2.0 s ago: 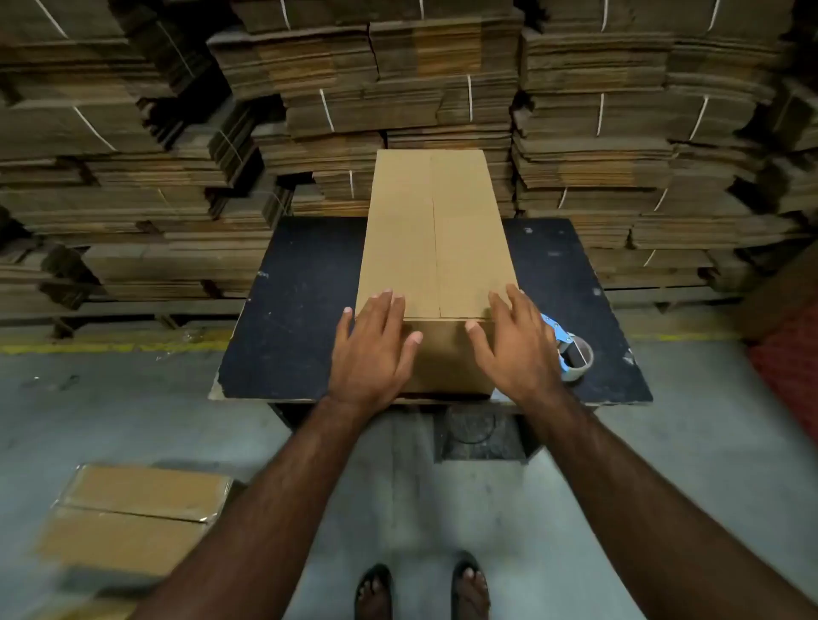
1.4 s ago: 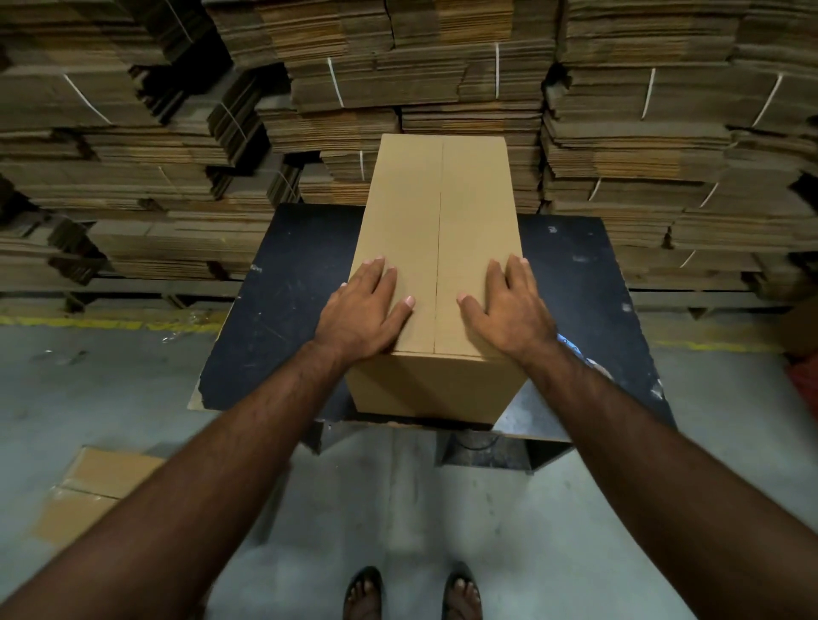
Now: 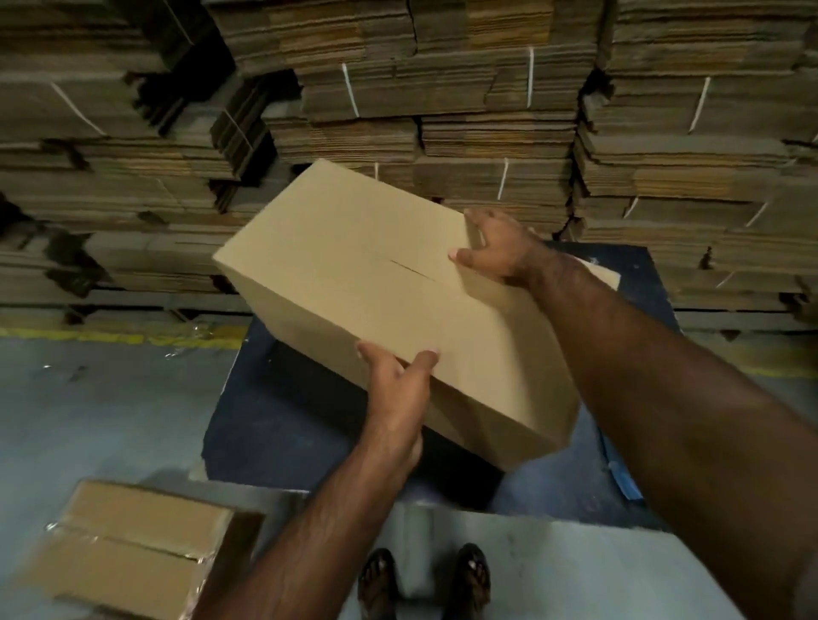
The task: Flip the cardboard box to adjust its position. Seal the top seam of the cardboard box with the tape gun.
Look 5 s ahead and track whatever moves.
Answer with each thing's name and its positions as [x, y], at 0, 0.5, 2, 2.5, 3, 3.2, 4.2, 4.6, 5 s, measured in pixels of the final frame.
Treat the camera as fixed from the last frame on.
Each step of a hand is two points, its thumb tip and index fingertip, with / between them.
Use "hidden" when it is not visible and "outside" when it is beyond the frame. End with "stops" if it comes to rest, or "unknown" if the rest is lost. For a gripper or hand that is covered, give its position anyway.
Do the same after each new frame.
long brown cardboard box: [406, 307] [421, 311] [426, 313] [403, 313] [431, 316] stops
blue tape gun: [622, 473] [622, 473] [622, 473] [622, 473] [639, 440] [635, 435] [570, 273] [391, 290] [295, 266]
left hand: [440, 350]/[382, 334] [374, 306]/[356, 277] [337, 288]/[309, 256] [557, 367]/[529, 307] [596, 372]/[579, 314] [595, 371]/[579, 314] [496, 178]/[524, 230] [336, 252]/[345, 253] [258, 253]/[267, 244]
right hand: [450, 254]/[469, 213] [410, 280]/[425, 242] [497, 302]/[523, 270] [665, 340]/[663, 331] [627, 449]/[644, 442] [620, 446]/[654, 434] [545, 310]/[563, 230] [384, 329]/[393, 240] [296, 306]/[304, 225]

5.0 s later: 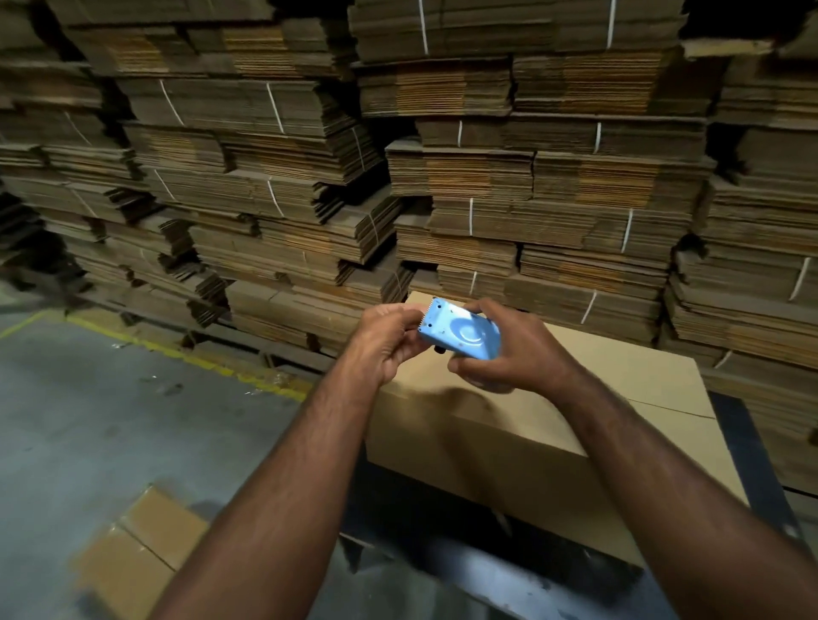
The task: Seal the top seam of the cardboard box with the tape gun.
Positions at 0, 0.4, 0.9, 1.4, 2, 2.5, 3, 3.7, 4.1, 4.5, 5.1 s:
blue tape gun: [461, 334] [431, 290] [457, 308] [457, 321] [452, 328] [450, 332] [458, 329] [507, 350] [574, 368] [568, 369] [616, 386]
left hand: [423, 321]/[431, 316] [407, 273]/[408, 276] [386, 291]/[385, 293] [380, 315]/[379, 315] [393, 326]/[396, 316] [429, 360]/[414, 326] [425, 354]/[419, 321] [483, 373]/[461, 332] [487, 374]/[462, 332] [545, 405]/[515, 351] [554, 409]/[518, 354]
right hand: [450, 362]/[464, 308] [428, 317]/[444, 272] [459, 332]/[463, 292] [457, 342]/[459, 314] [449, 349]/[443, 314] [445, 345]/[440, 319] [459, 341]/[440, 313] [493, 355]/[484, 332] [563, 380]/[545, 349] [571, 383]/[538, 352] [610, 399]/[581, 364]

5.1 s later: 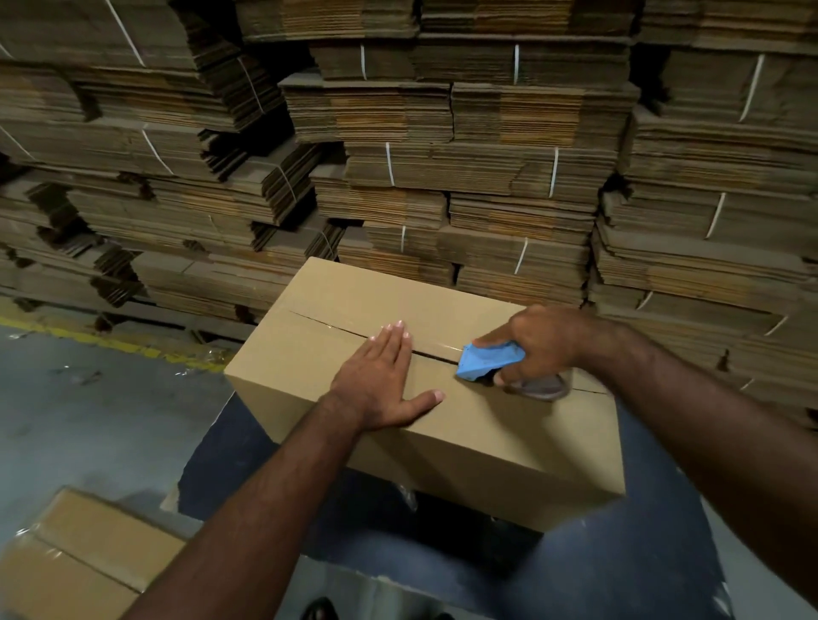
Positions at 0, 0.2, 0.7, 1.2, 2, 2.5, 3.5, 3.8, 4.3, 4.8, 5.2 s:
blue tape gun: [497, 363] [493, 362] [532, 367] [527, 371] [520, 360] [521, 360] [523, 363] [524, 366] [577, 375] [543, 364] [548, 368]
left hand: [437, 392]/[408, 329] [460, 411]/[438, 347] [471, 405]/[435, 337] [471, 438]/[437, 344] [359, 331]/[311, 301] [404, 361]/[374, 313] [477, 396]/[461, 344] [503, 441]/[468, 349] [496, 459]/[473, 350] [463, 440]/[453, 337] [488, 415]/[441, 346]
right hand: [496, 375]/[472, 336] [490, 377]/[469, 335] [526, 373]/[505, 340] [535, 387]/[501, 346] [518, 372]/[491, 334] [523, 373]/[492, 334] [523, 377]/[494, 336] [524, 379]/[497, 339] [575, 386]/[541, 342] [533, 380]/[515, 338] [534, 380]/[519, 341]

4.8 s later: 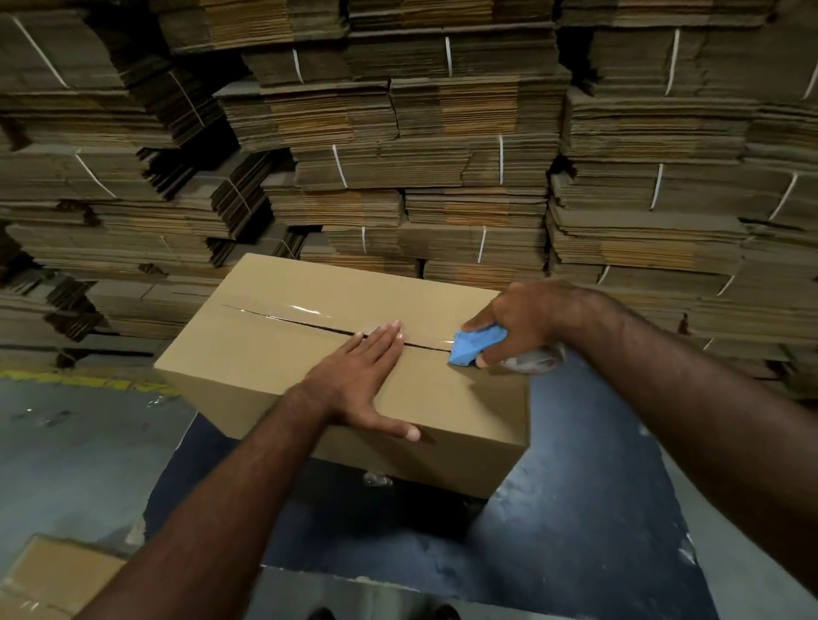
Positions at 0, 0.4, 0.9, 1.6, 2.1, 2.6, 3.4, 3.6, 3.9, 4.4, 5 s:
blue tape gun: [487, 346] [491, 349] [479, 343] [528, 351] [531, 351] [578, 364] [584, 374] [607, 383] [588, 390] [582, 434] [535, 487]
left hand: [415, 430]/[401, 331] [437, 402]/[391, 341] [438, 388]/[404, 324] [482, 406]/[447, 331] [510, 425]/[482, 341] [515, 427]/[483, 340] [533, 405]/[535, 346] [533, 404]/[529, 343] [533, 411]/[540, 362] [545, 421]/[516, 385] [513, 440]/[498, 347]
right hand: [476, 363]/[460, 325] [477, 362]/[464, 327] [468, 356]/[456, 321] [528, 367]/[498, 327] [535, 369]/[500, 327] [575, 382]/[544, 335] [575, 392]/[550, 341] [595, 404]/[577, 347] [572, 405]/[555, 355] [574, 460]/[573, 413] [533, 405]/[542, 385]

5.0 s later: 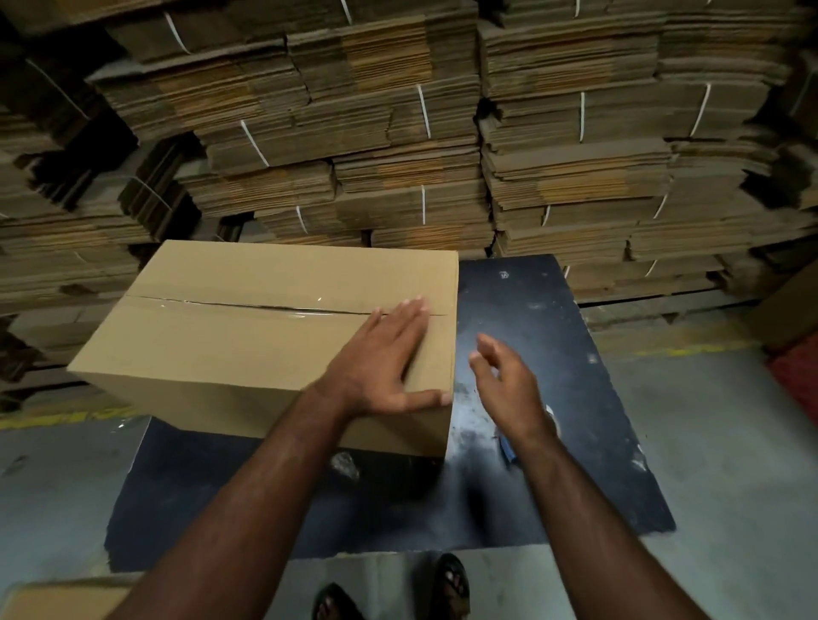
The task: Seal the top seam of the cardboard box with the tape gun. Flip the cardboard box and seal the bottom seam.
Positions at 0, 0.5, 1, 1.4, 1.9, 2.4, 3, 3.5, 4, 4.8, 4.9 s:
long brown cardboard box: [281, 340] [285, 345] [293, 349] [289, 342] [286, 340] [299, 323] [335, 337] [333, 351] stops
blue tape gun: [511, 447] [511, 447] [511, 447] [511, 447] [511, 447] [511, 447] [511, 447] [507, 439] [504, 431] [513, 429] [519, 435]
left hand: [449, 394]/[426, 305] [437, 410]/[409, 314] [252, 338]/[241, 308] [205, 342]/[207, 310] [209, 390]/[208, 317] [211, 307]/[201, 297] [266, 339]/[255, 305] [259, 357]/[250, 324] [359, 446]/[331, 387] [364, 446]/[332, 376] [363, 448]/[332, 375]
right hand: [472, 356]/[480, 335] [436, 309]/[467, 282] [305, 306]/[322, 273] [237, 322]/[260, 296] [279, 269]/[329, 244] [336, 268]/[365, 248] [373, 341]/[398, 304] [371, 357]/[401, 316] [496, 417]/[512, 404] [509, 453]/[501, 423] [524, 452]/[517, 415]

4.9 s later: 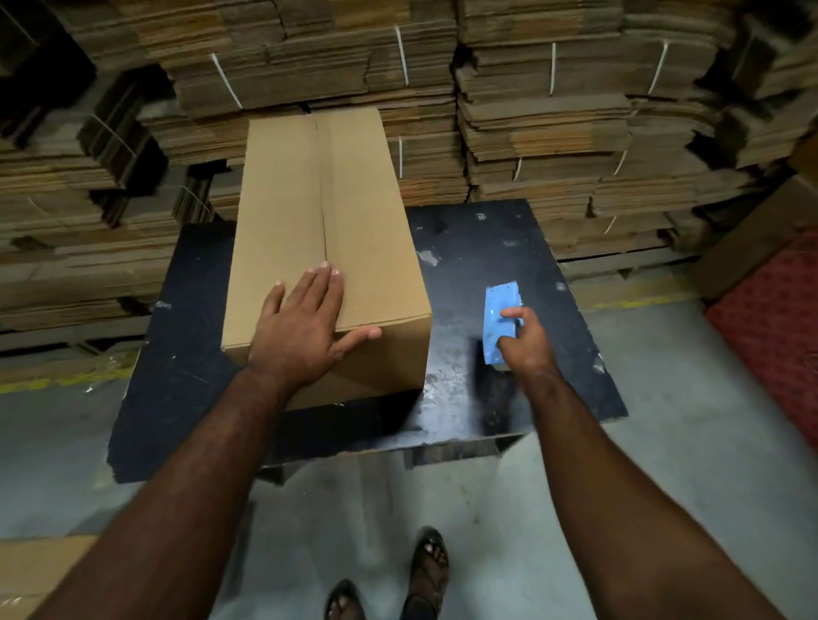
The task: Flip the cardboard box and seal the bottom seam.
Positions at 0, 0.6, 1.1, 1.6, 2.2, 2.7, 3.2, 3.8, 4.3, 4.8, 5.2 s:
blue tape gun: [504, 325] [297, 371] [189, 394] [279, 274] [317, 249] [280, 269] [277, 318] [259, 321] [244, 318] [240, 309] [285, 293]
left hand: [372, 324]/[336, 274] [233, 200]/[308, 259] [224, 279]/[251, 302] [277, 233]/[284, 243] [272, 234]/[268, 240] [208, 262]/[212, 274] [203, 330]/[207, 343] [206, 365]/[161, 327] [247, 357]/[222, 304] [249, 362]/[218, 306] [244, 347]/[237, 306]
right hand: [506, 347]/[500, 317] [332, 345]/[373, 267] [291, 375]/[306, 296] [325, 301]/[335, 218] [329, 282]/[321, 222] [312, 295]/[304, 235] [325, 330]/[278, 278] [295, 338]/[277, 285] [285, 338]/[267, 285] [277, 324]/[263, 283] [328, 308]/[289, 272]

